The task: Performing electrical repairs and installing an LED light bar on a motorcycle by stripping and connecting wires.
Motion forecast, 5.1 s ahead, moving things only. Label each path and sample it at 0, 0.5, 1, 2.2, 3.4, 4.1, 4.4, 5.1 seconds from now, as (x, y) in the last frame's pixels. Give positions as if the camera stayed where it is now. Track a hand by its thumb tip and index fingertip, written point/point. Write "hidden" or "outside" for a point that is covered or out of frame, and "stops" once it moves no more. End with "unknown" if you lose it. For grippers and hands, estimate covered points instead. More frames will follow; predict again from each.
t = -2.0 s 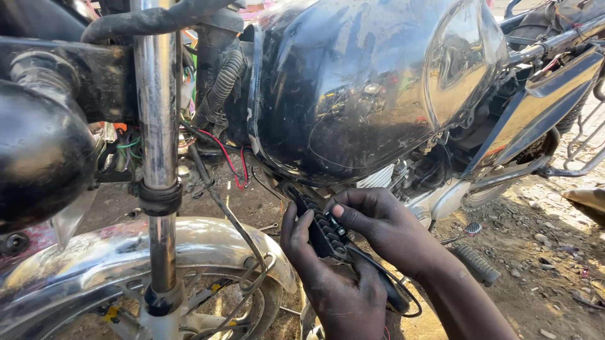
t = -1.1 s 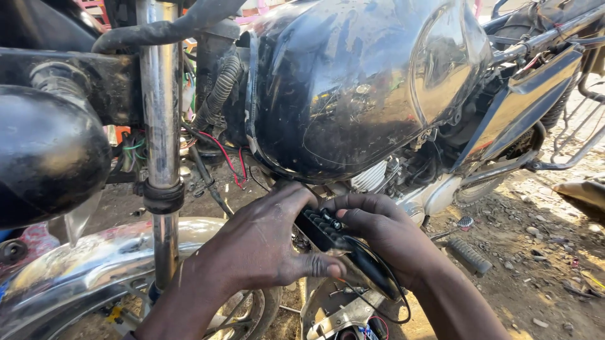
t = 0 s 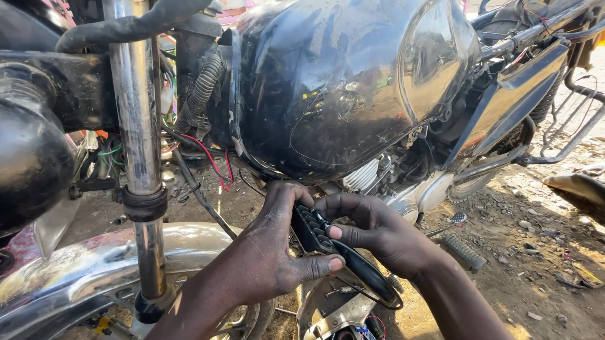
right hand: (327, 232)/(309, 221) (329, 228)/(309, 217) (328, 230)/(312, 210) (336, 233)/(324, 228) (332, 234)/(325, 226) (336, 242)/(328, 224) (332, 251)/(328, 224) (336, 244)/(324, 219)

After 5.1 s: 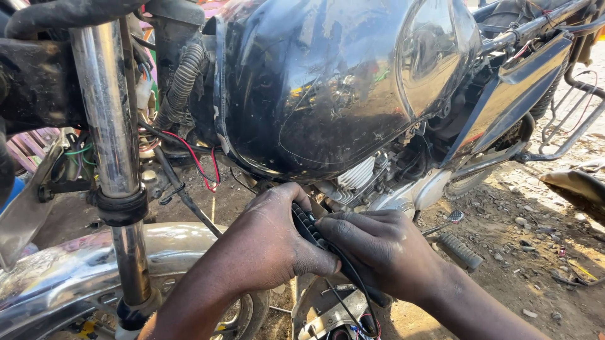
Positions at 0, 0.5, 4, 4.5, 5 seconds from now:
left hand: (337, 272)/(314, 225) (330, 271)/(315, 225) (333, 276)/(311, 223) (320, 274)/(305, 231) (324, 277)/(305, 230)
right hand: (331, 255)/(319, 226) (326, 243)/(331, 238) unknown

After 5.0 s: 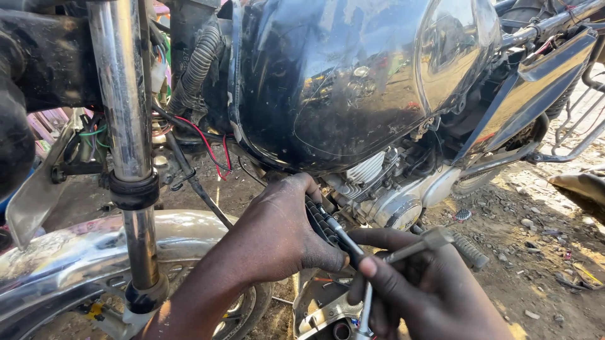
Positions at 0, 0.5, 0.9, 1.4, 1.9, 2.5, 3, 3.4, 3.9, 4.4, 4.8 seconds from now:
Y-shaped socket wrench: (374, 264) (379, 262) (377, 273) (377, 261) (377, 263) (385, 264) (377, 266) (385, 247) (373, 268) (383, 251) (368, 264)
right hand: (366, 265)/(345, 242) (363, 273)/(356, 242) (352, 317)/(359, 239) (369, 253)/(352, 244) (365, 287)/(358, 240) (375, 260)/(359, 245) (348, 324)/(358, 241) (380, 237)/(354, 243) (357, 316)/(359, 240) (379, 237)/(356, 260) (362, 287)/(347, 243)

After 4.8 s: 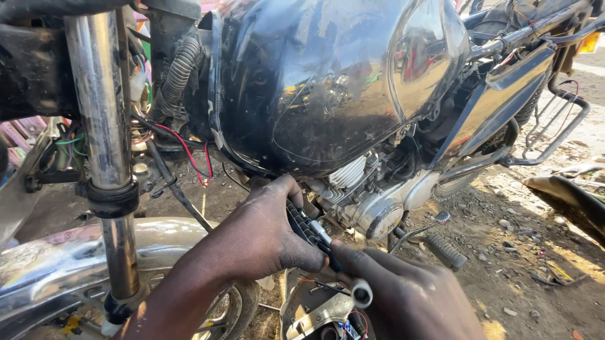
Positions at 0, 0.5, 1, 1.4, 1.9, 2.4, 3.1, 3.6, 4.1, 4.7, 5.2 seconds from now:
Y-shaped socket wrench: (350, 267) (355, 264) (354, 269) (371, 252) (355, 265) (356, 262) (353, 267) (354, 267) (367, 267) (357, 264) (361, 266)
left hand: (317, 261)/(300, 215) (322, 267)/(302, 216) (321, 265)/(305, 216) (325, 268)/(307, 217) (321, 266)/(306, 215) (315, 267)/(298, 218) (320, 265)/(301, 217) (317, 267)/(302, 219) (322, 261)/(305, 214) (328, 267)/(305, 215) (325, 257)/(306, 213)
right hand: (344, 290)/(330, 247) (345, 256)/(333, 252) (350, 300)/(336, 246) (365, 238)/(359, 253) (340, 295)/(341, 244) (344, 273)/(337, 245) (343, 295)/(341, 245) (337, 283)/(326, 245) (354, 267)/(336, 247) (342, 278)/(326, 245) (341, 268)/(331, 237)

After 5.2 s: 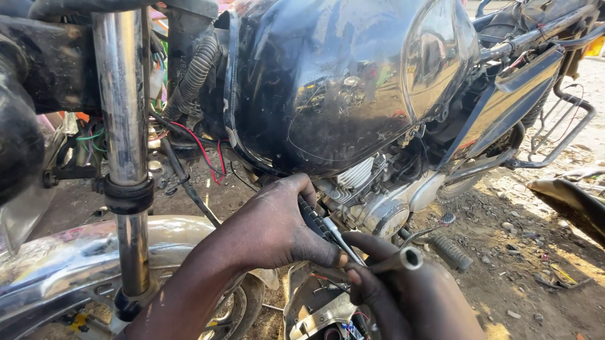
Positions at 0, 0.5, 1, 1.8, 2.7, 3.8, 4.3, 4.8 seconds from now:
Y-shaped socket wrench: (369, 268) (357, 264) (374, 259) (355, 276) (370, 271) (368, 267) (378, 260) (363, 272)
left hand: (333, 260)/(314, 215) (328, 260)/(315, 218) (335, 263)/(316, 216) (326, 261)/(318, 219) (346, 273)/(316, 215) (321, 264)/(314, 215) stops
right hand: (349, 270)/(337, 239) (345, 296)/(340, 239) (371, 245)/(351, 260) (346, 291)/(345, 241) (350, 271)/(334, 243) (347, 257)/(334, 245) (361, 256)/(343, 239) (335, 313)/(341, 237)

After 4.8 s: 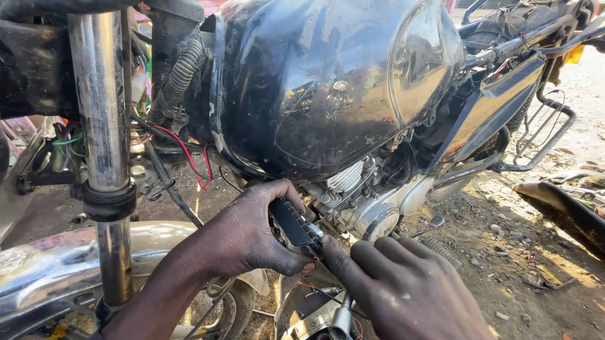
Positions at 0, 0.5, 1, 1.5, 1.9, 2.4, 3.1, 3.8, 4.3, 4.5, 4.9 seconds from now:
Y-shaped socket wrench: (350, 279) (355, 265) (355, 268) (344, 269) (354, 274) (357, 271) (410, 264) (336, 226) (336, 226) (339, 230) (352, 241)
left hand: (310, 267)/(303, 219) (312, 269)/(302, 219) (310, 269)/(302, 220) (307, 269)/(302, 221) (306, 271)/(301, 219) (311, 271)/(304, 218) (289, 263)/(296, 188) (290, 253)/(277, 187) (252, 207)/(257, 185) (242, 193)/(242, 185) (251, 203)/(241, 184)
right hand: (321, 321)/(328, 244) (337, 257)/(324, 247) (339, 264)/(329, 249) (339, 294)/(327, 242) (333, 261)/(318, 259) (332, 255)/(314, 249) (375, 263)/(364, 248) (306, 216)/(298, 196) (302, 212)/(289, 206) (308, 204)/(291, 212) (314, 207)/(330, 248)

